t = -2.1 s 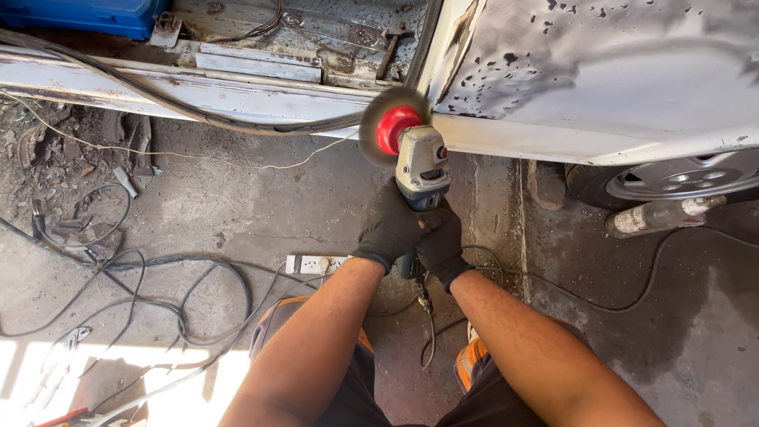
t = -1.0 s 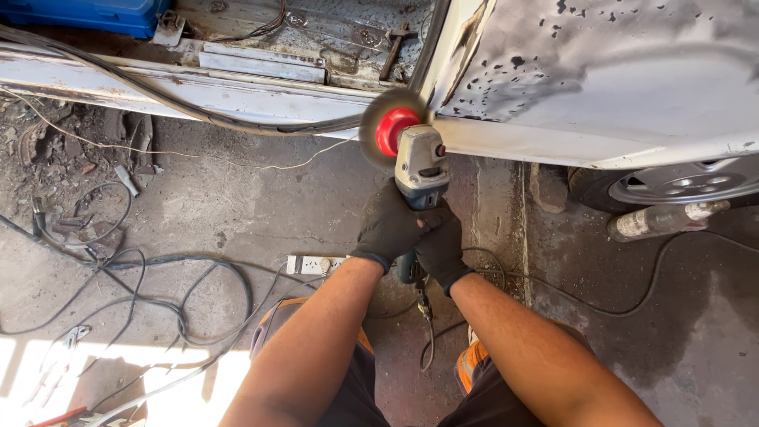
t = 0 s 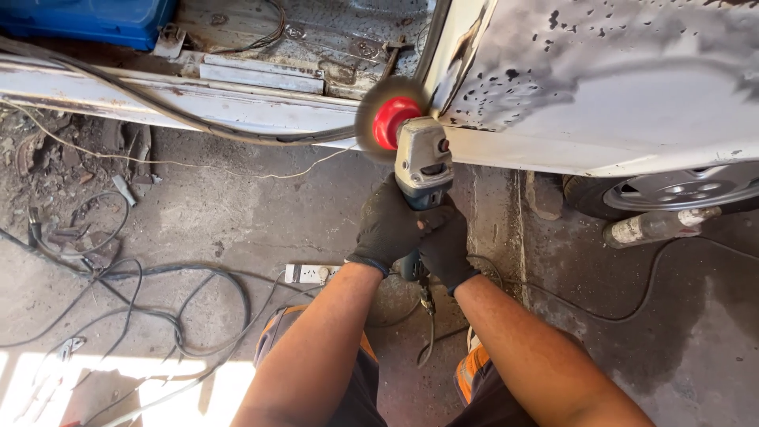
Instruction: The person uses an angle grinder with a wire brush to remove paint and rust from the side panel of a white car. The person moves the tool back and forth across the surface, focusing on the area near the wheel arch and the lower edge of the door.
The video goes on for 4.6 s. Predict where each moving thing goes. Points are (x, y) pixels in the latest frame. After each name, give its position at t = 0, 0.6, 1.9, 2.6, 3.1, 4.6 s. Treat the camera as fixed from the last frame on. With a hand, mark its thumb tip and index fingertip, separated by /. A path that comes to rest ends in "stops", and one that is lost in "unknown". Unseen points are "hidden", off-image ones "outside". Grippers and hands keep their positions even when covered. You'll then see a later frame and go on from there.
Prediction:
left hand: (447, 205)/(414, 188) (458, 211)/(421, 186) (455, 213)/(434, 170) (460, 209)/(421, 179) (456, 212)/(439, 175) (470, 214)/(433, 168)

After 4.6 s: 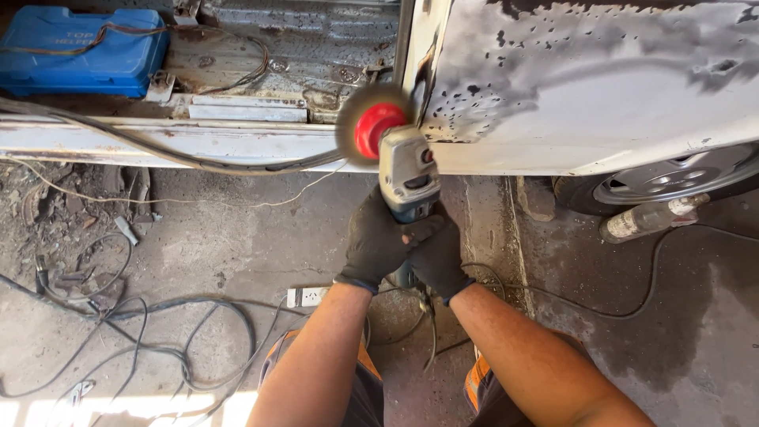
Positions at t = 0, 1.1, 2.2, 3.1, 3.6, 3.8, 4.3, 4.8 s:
angle grinder with red wire cup brush: (409, 176) (423, 161) (419, 169) (423, 162) (419, 161) (423, 149) (420, 157) (418, 160)
left hand: (449, 224)/(412, 182) (450, 211)/(402, 196) (448, 217)/(405, 204) (454, 210)/(410, 201) (454, 210)/(407, 202) (460, 197)/(412, 190) (458, 205)/(411, 202) (459, 205)/(411, 200)
right hand: (392, 232)/(403, 202) (396, 223)/(405, 199) (392, 225)/(399, 206) (394, 219)/(398, 204) (391, 224)/(395, 211) (391, 215)/(394, 204) (391, 221)/(393, 212) (388, 222)/(389, 215)

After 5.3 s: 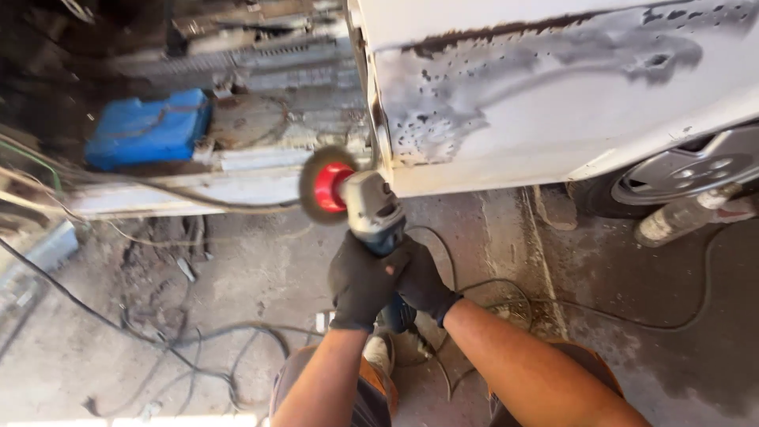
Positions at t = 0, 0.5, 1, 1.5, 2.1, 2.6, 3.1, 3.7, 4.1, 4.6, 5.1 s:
angle grinder with red wire cup brush: (375, 211) (400, 233) (398, 230) (377, 230) (368, 240) (365, 243) (365, 247) (427, 236) (437, 226) stops
left hand: (407, 246)/(371, 241) (440, 260)/(406, 233) (414, 251)/(409, 251) (406, 249)/(403, 254) (405, 246)/(404, 260) (403, 245)/(397, 250) (414, 253)/(396, 256) (470, 248)/(460, 246) (477, 240)/(461, 240) (471, 242)/(454, 241) (476, 244)/(461, 241)
right hand: (376, 266)/(371, 249) (412, 287)/(422, 257) (420, 289)/(417, 269) (399, 310)/(413, 279) (397, 316)/(416, 283) (395, 318)/(418, 282) (391, 318)/(416, 284) (431, 308)/(456, 284) (443, 295)/(467, 272) stops

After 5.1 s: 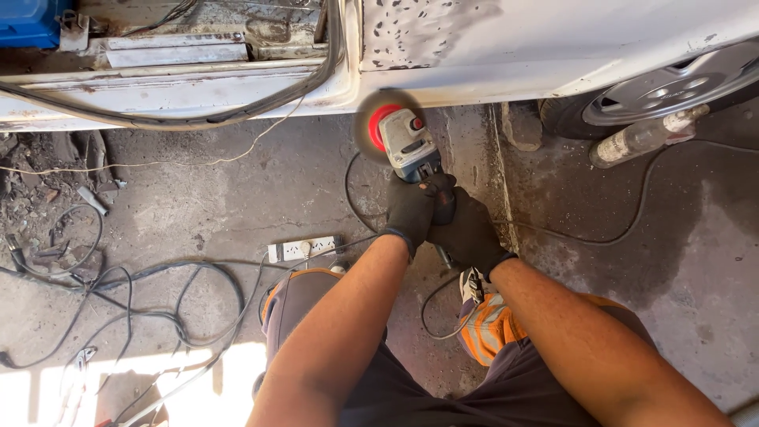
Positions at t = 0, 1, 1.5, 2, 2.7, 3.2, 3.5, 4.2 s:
angle grinder with red wire cup brush: (410, 148) (411, 146) (418, 143) (425, 141) (402, 144) (395, 143) (401, 143) (451, 144)
left hand: (455, 171)/(435, 166) (454, 169)/(437, 169) (461, 174)/(442, 170) (466, 165)/(448, 163) (449, 163)/(429, 167) (443, 161)/(422, 163) (450, 167)/(427, 164) (497, 163)/(478, 166)
right hand: (415, 226)/(441, 200) (414, 226)/(442, 202) (421, 229)/(444, 205) (423, 229)/(452, 198) (413, 224)/(436, 195) (413, 226)/(433, 195) (413, 226)/(436, 196) (459, 226)/(477, 199)

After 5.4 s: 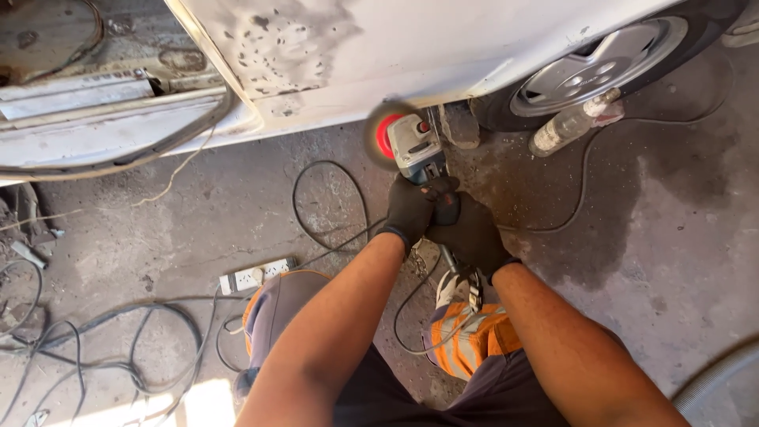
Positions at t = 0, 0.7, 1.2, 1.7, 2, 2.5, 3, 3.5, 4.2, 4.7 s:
angle grinder with red wire cup brush: (417, 151) (408, 150) (412, 149) (417, 150) (449, 149) (482, 139) (483, 139) (488, 138) (488, 139) (496, 139)
left hand: (456, 177)/(439, 175) (452, 172)/(434, 173) (450, 175)/(438, 175) (462, 178)/(445, 172) (486, 181)/(466, 173) (518, 167)/(498, 159) (519, 167)/(494, 163) (509, 168)/(490, 163) (499, 153)/(494, 159) (513, 163)/(497, 161)
right hand: (426, 230)/(442, 205) (420, 234)/(438, 208) (419, 231)/(438, 208) (424, 232)/(444, 207) (439, 233)/(459, 210) (466, 216)/(483, 202) (465, 208)/(481, 199) (469, 207)/(480, 198) (469, 205)/(479, 197) (470, 208)/(485, 202)

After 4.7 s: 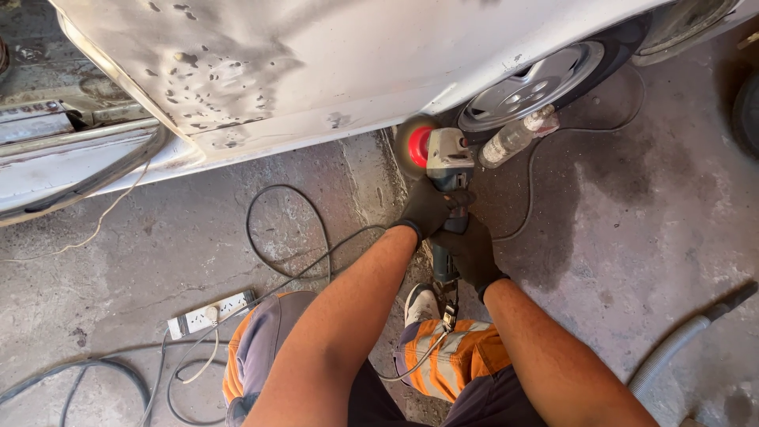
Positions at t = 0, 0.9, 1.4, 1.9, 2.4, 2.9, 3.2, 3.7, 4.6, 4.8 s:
left hand: (466, 183)/(451, 181) (481, 184)/(456, 181) (471, 186)/(451, 184) (473, 188)/(451, 184) (474, 180)/(462, 181) (484, 194)/(459, 182) (486, 194)/(463, 182) (481, 191)/(458, 184) (481, 192)/(460, 184) (489, 194)/(463, 184)

